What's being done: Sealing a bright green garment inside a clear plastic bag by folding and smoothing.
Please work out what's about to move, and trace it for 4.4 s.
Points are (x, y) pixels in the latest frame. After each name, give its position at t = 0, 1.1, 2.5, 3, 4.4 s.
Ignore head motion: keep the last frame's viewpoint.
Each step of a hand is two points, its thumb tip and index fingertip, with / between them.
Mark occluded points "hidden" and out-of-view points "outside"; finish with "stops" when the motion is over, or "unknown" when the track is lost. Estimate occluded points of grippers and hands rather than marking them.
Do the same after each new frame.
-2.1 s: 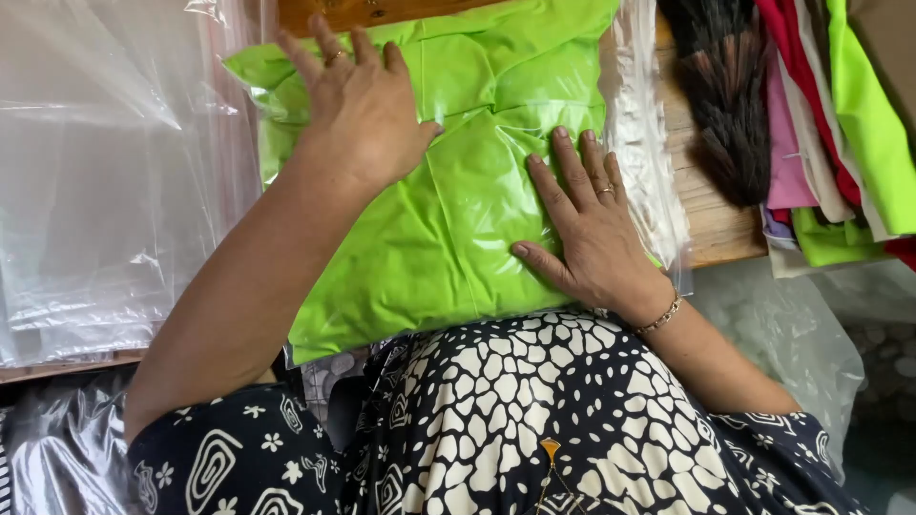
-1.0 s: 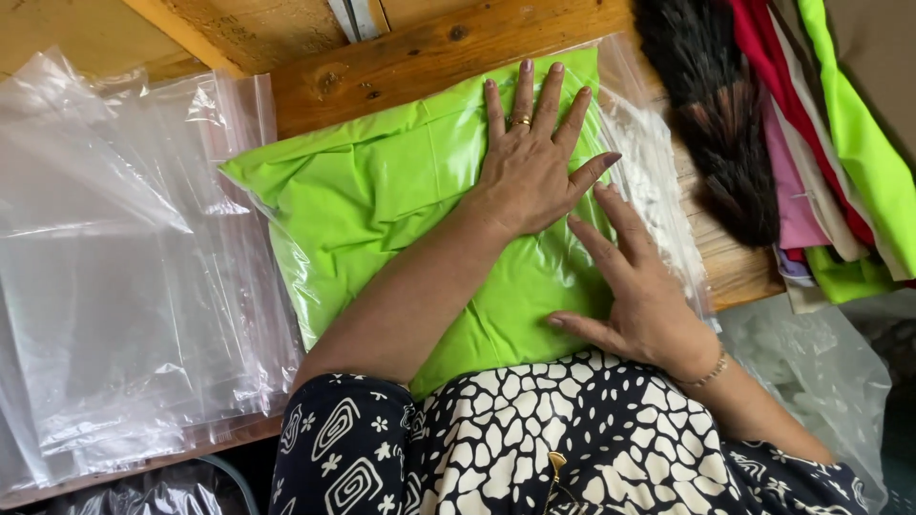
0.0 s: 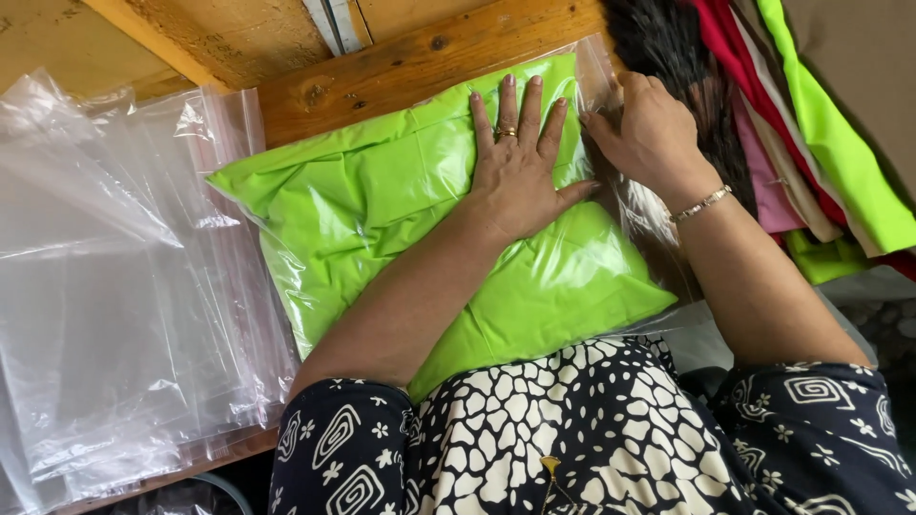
bright green garment in clear plastic bag: (447, 227) (447, 223) (444, 228) (447, 227) (453, 210)
left hand: (597, 185)/(566, 98) (561, 64)/(502, 0) (554, 88)/(541, 79) (559, 61)/(549, 59) (529, 42)/(510, 54)
right hand: (590, 118)/(622, 91) (602, 92)/(611, 82) (630, 103)/(563, 113) (675, 59)/(663, 33) unknown

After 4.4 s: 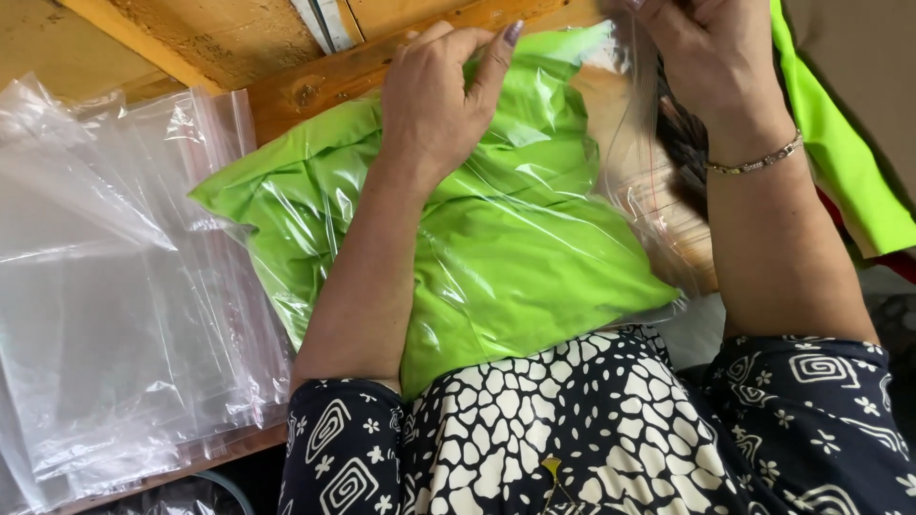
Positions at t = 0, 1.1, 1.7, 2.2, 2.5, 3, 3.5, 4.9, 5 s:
left hand: (516, 46)/(500, 55) (555, 42)/(556, 19) (537, 30)/(540, 41) (550, 35)/(540, 45) (553, 29)/(551, 51) (564, 38)/(566, 52) (562, 38)/(565, 43) (578, 65)/(556, 54) (578, 70)/(567, 45)

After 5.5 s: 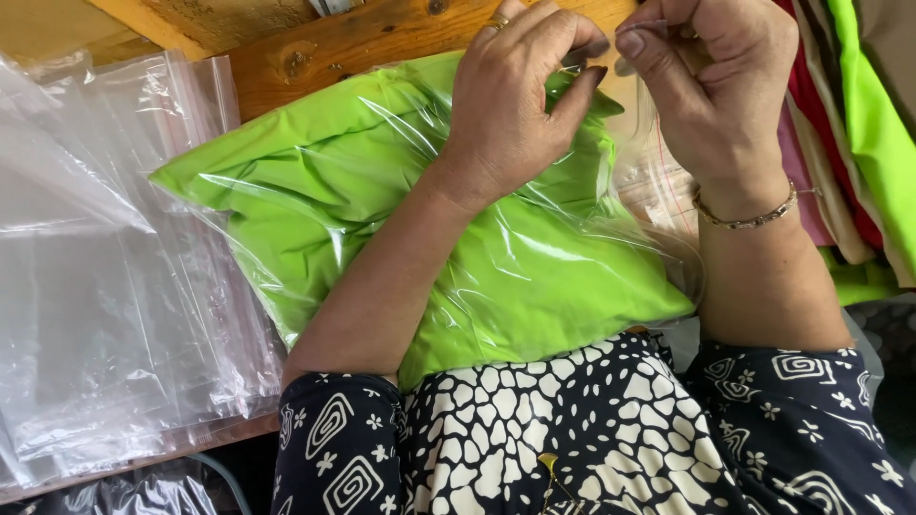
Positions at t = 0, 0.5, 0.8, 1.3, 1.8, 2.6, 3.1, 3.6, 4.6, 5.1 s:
bright green garment in clear plastic bag: (441, 216) (441, 216) (440, 216) (437, 214) (432, 211) (439, 211) (440, 215) (433, 199) stops
left hand: (595, 71)/(596, 50) (585, 58)/(569, 61) (595, 37)/(593, 48) (591, 36)/(579, 57) (595, 47)/(595, 50) (571, 8)/outside outside (596, 90)/(568, 39) (579, 111)/(548, 46) (548, 66)/(529, 105)
right hand: (617, 24)/(630, 41) (618, 33)/(623, 51) (601, 47)/(611, 55) (581, 56)/(608, 71) (586, 49)/(617, 68) (596, 61)/(621, 76) (597, 94)/(645, 118) (597, 92)/(591, 78) (592, 106)/(648, 140) (603, 52)/(613, 84)

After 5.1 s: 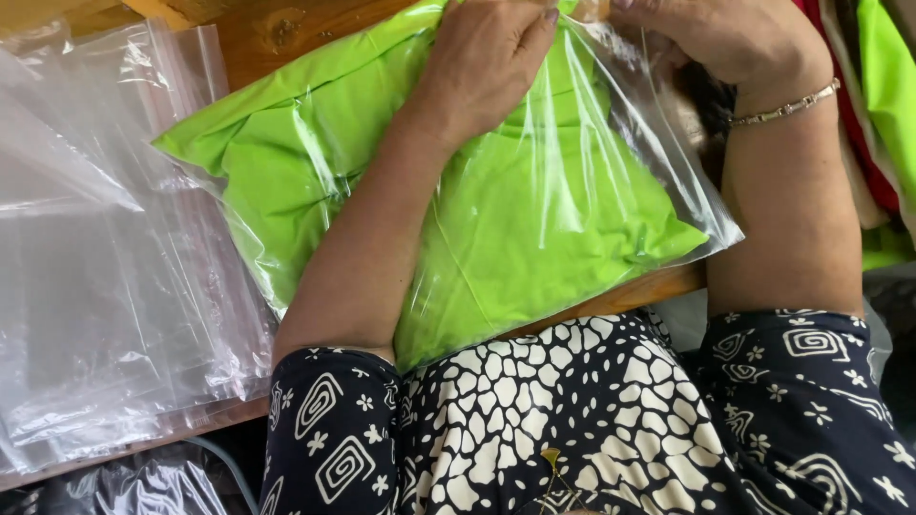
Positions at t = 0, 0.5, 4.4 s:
left hand: (552, 22)/(531, 66) (588, 29)/(579, 15) (571, 1)/outside

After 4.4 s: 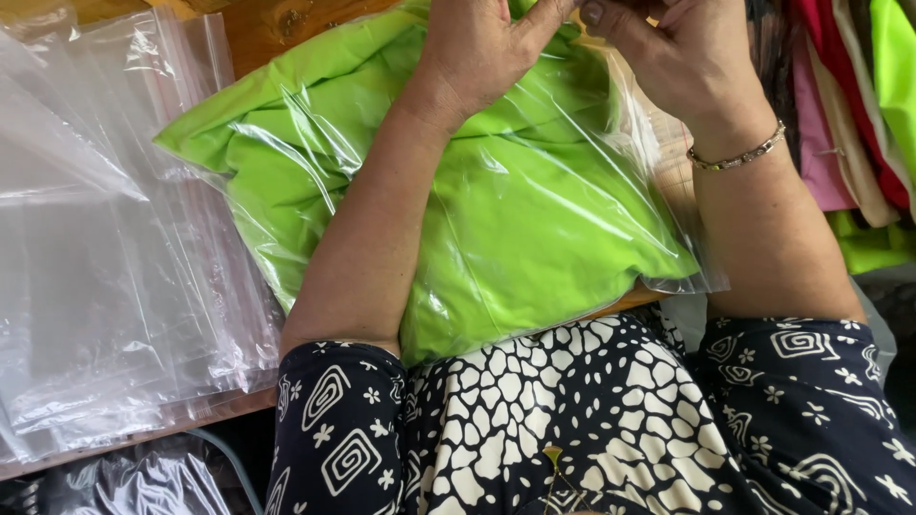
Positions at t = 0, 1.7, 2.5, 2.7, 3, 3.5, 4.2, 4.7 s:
left hand: outside outside outside outside outside (597, 2)/outside outside outside
right hand: (582, 3)/(590, 9) (599, 14)/(617, 26) (611, 12)/(635, 17) (617, 3)/(630, 11) (614, 9)/(628, 8) (592, 12)/(625, 22) outside/(612, 12) (605, 12)/(619, 24)

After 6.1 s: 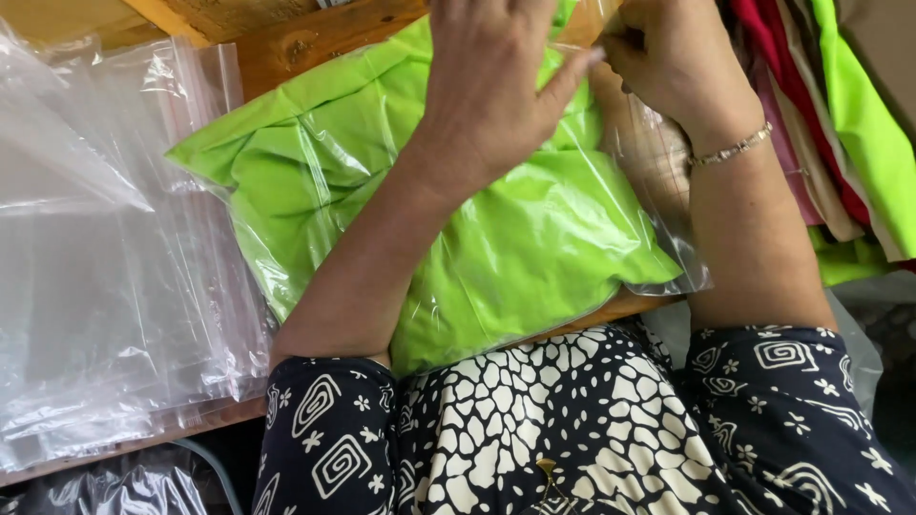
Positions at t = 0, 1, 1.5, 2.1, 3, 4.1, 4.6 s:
bright green garment in clear plastic bag: (429, 186) (417, 203) (428, 226) (420, 209) (412, 224) (410, 217) (411, 217)
left hand: (611, 92)/(582, 11) (571, 198)/(547, 114) (590, 232)/(560, 141) unknown
right hand: (602, 55)/(624, 70) (577, 64)/(606, 63) (609, 154)/(650, 165) (655, 199)/(670, 198) (660, 268)/(681, 256) (642, 257)/(628, 239) (645, 234)/(612, 215)

